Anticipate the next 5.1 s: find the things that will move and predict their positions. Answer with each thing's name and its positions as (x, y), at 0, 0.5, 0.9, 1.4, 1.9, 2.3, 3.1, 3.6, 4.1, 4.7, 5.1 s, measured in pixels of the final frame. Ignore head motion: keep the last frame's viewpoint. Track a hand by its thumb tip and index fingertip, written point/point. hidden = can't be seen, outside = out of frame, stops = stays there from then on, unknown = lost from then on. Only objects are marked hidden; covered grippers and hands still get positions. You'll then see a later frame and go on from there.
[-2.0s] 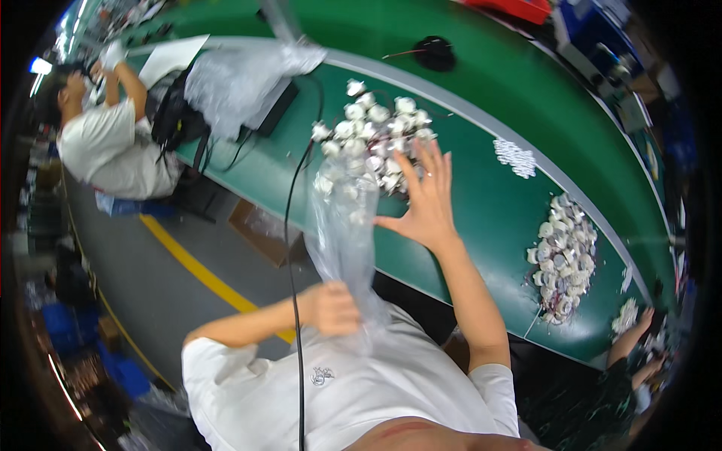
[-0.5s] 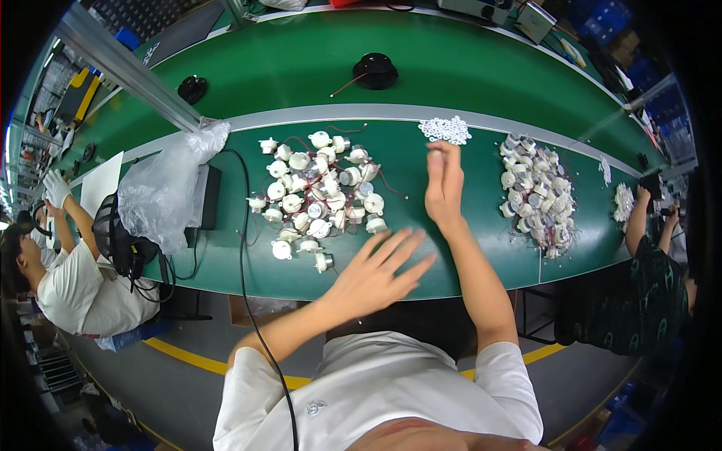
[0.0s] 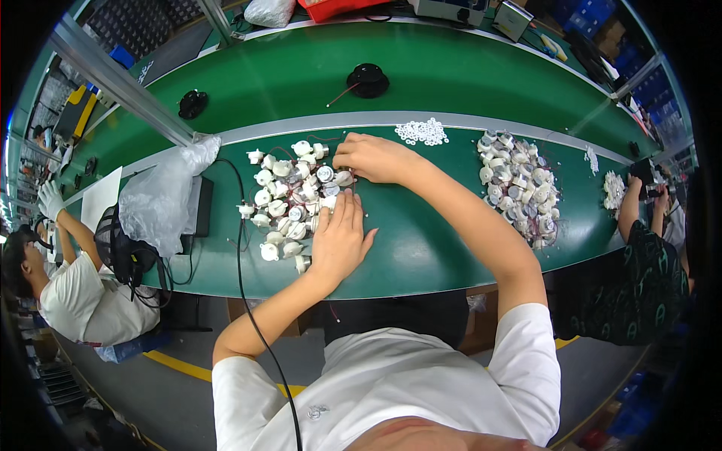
small white motor with wire: (344, 177) (426, 163) (430, 161) (430, 232) (430, 232) (442, 232) (436, 169) (434, 159) (427, 165) (432, 172) (429, 173)
left hand: (370, 230)/(355, 196) (397, 248)/(394, 238) (389, 194)/(384, 165) (395, 175)/(399, 137) (399, 167)/(404, 138) (403, 167)/(406, 136) (410, 169)/(412, 140) (424, 186)/(412, 136) (421, 183)/(415, 137) (419, 187)/(422, 144) (408, 189)/(425, 151)
right hand: (356, 172)/(336, 166) (413, 171)/(412, 150) (426, 166)/(425, 152) (428, 197)/(447, 179) (438, 248)/(448, 216) (436, 248)/(443, 227) (443, 158)/(425, 162) (437, 160)/(434, 155) (427, 158)/(431, 157) (428, 163)/(436, 169) (425, 168)/(434, 170)

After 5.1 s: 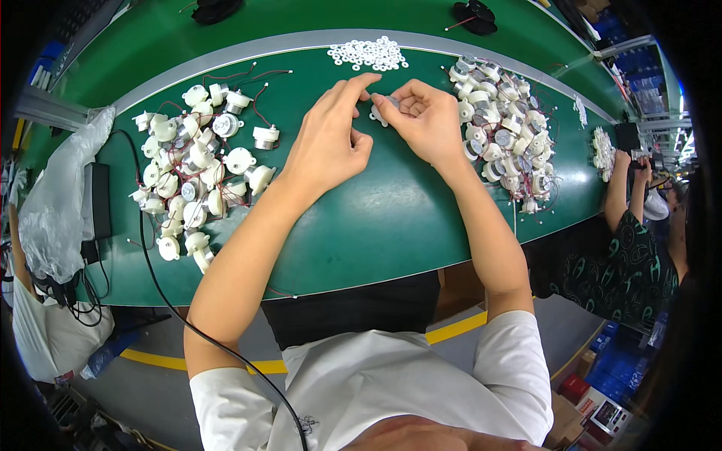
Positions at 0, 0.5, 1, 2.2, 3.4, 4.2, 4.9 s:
small white motor with wire: (384, 110) (385, 113) (384, 111) (380, 113) (391, 112) (384, 108) (553, 120)
small white motor with wire: (266, 136) (266, 136) (266, 136) (266, 136) (266, 136) (266, 136) (290, 139)
left hand: (352, 133)/(376, 78) (351, 128)/(387, 96) (354, 128)/(385, 98) (354, 132)/(382, 93) (349, 130)/(380, 109) (350, 130)/(377, 110) (282, 150)/(282, 120)
right hand: (377, 103)/(390, 106) (376, 109)/(390, 105) (377, 109)/(390, 103) (375, 109)/(386, 106) (377, 123)/(388, 111) (382, 123)/(376, 107) (540, 112)/(547, 114)

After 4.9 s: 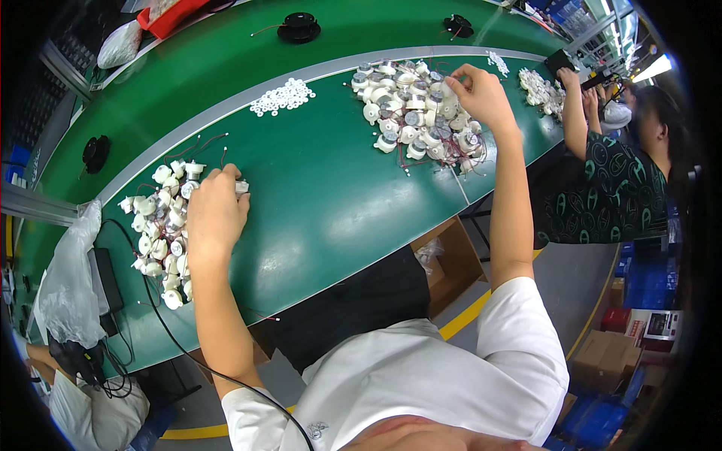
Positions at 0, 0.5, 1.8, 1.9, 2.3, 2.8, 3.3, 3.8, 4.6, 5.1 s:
small white motor with wire: (240, 187) (287, 136) (313, 130) (314, 128) (308, 128) (305, 132) (307, 130) (306, 130) (313, 139) (470, 105)
small white motor with wire: (194, 170) (194, 170) (194, 170) (194, 170) (194, 170) (194, 170) (194, 170) (194, 170) (194, 170) (234, 165)
left hand: (241, 199)/(233, 175) (298, 148)/(285, 132) (290, 146)/(287, 113) (292, 148)/(287, 115) (295, 150)/(287, 111) (289, 153)/(291, 112) (289, 153)/(302, 119) (284, 155)/(302, 124) (255, 151)/(255, 118) (234, 172)/(225, 156)
right hand: (446, 81)/(455, 80) (415, 29)/(410, 44) (311, 127)/(317, 122) (313, 123)/(319, 122) (306, 125)/(313, 122) (296, 127)/(310, 126) (302, 131)/(311, 122) (303, 137)/(302, 124) (309, 148)/(314, 134) (459, 101)/(468, 99)

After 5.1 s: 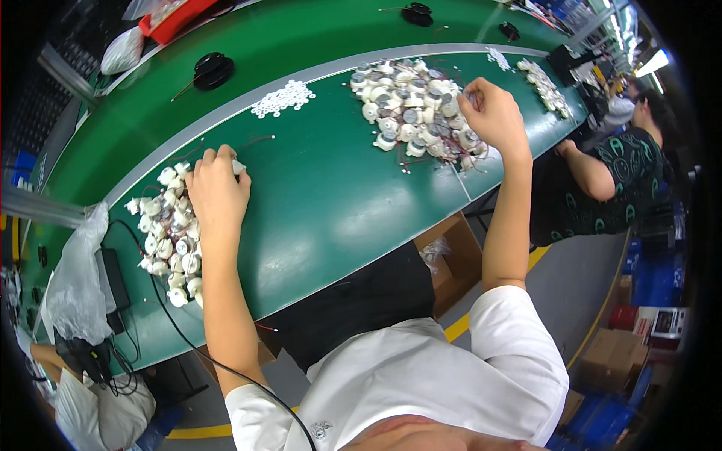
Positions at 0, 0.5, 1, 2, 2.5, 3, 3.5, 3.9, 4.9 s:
small white motor with wire: (237, 167) (302, 146) (289, 122) (300, 130) (297, 127) (304, 112) (302, 125) (294, 125) (295, 124)
left hand: (238, 173)/(228, 158) (311, 154)/(295, 125) (293, 139)/(258, 101) (297, 145)/(287, 110) (303, 142)/(297, 115) (323, 151)/(331, 134) (284, 148)/(280, 138) (284, 151)/(290, 115) (280, 155)/(291, 122)
right hand: (458, 98)/(468, 96) (445, 70)/(446, 68) (296, 113)/(287, 121) (307, 126)/(299, 124) (306, 116)/(301, 114) (315, 101)/(307, 118) (305, 121)/(310, 119) (297, 125)/(303, 118) (297, 131)/(292, 118)

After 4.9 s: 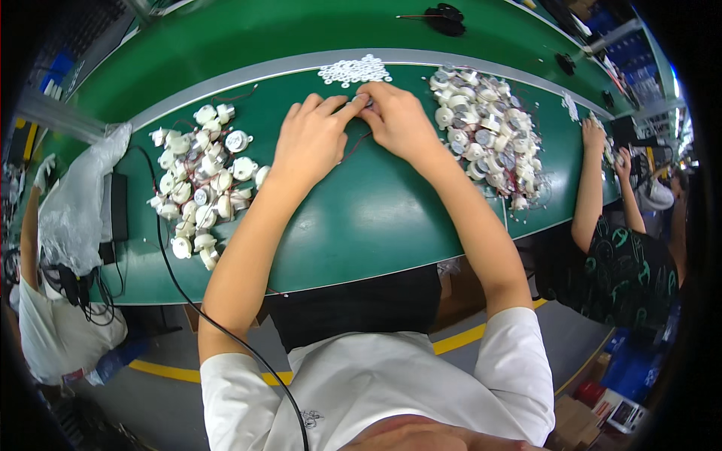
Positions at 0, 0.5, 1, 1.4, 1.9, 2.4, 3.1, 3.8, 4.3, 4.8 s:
small white motor with wire: (367, 103) (531, 158) hidden hidden hidden hidden hidden hidden hidden hidden
small white motor with wire: (263, 176) (275, 178) (326, 167) (380, 93) (399, 98) (383, 104) (384, 105) (375, 104) stops
left hand: (337, 128)/(360, 98) (273, 187)/(277, 145) (313, 172)/(318, 140) (363, 101)/(351, 84) (341, 106)/(340, 71) (364, 111)/(365, 91) (368, 116)/(367, 78) (353, 124)/(367, 79) (350, 120)/(376, 96) (348, 123)/(370, 99)
right hand: (363, 109)/(361, 95) (524, 159)/(530, 152) (545, 110)/(547, 108) (376, 76)/(351, 76) (404, 76)/(393, 94) (381, 97)/(386, 95) (379, 95)/(390, 100) (372, 103)/(381, 97) (377, 106)/(377, 97) (375, 106)/(372, 90)

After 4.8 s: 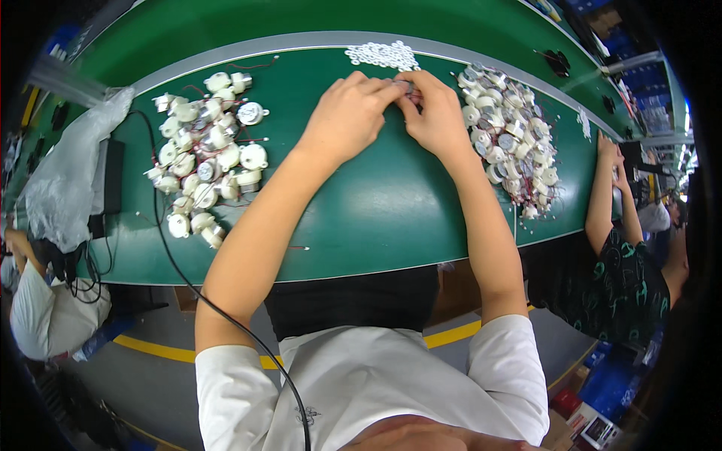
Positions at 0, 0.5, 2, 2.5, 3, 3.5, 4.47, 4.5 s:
small white motor with wire: (405, 89) (512, 103) hidden hidden hidden hidden hidden hidden
small white motor with wire: (240, 81) (212, 82) (408, 94) (408, 98) (401, 94) (400, 90) stops
left hand: (370, 107)/(397, 86) (245, 95)/(251, 70) (366, 74)/(370, 42) (350, 82)/(353, 46) (377, 93)/(371, 67) (377, 99)/(378, 61) (368, 109)/(390, 66) (368, 110)/(392, 68)
right hand: (400, 94)/(399, 77) (511, 100)/(518, 91) (394, 108)/(405, 92) (389, 103)/(404, 86) (399, 90)/(399, 87) (399, 87)/(403, 83) (392, 88)/(399, 82) (391, 89)/(398, 82)

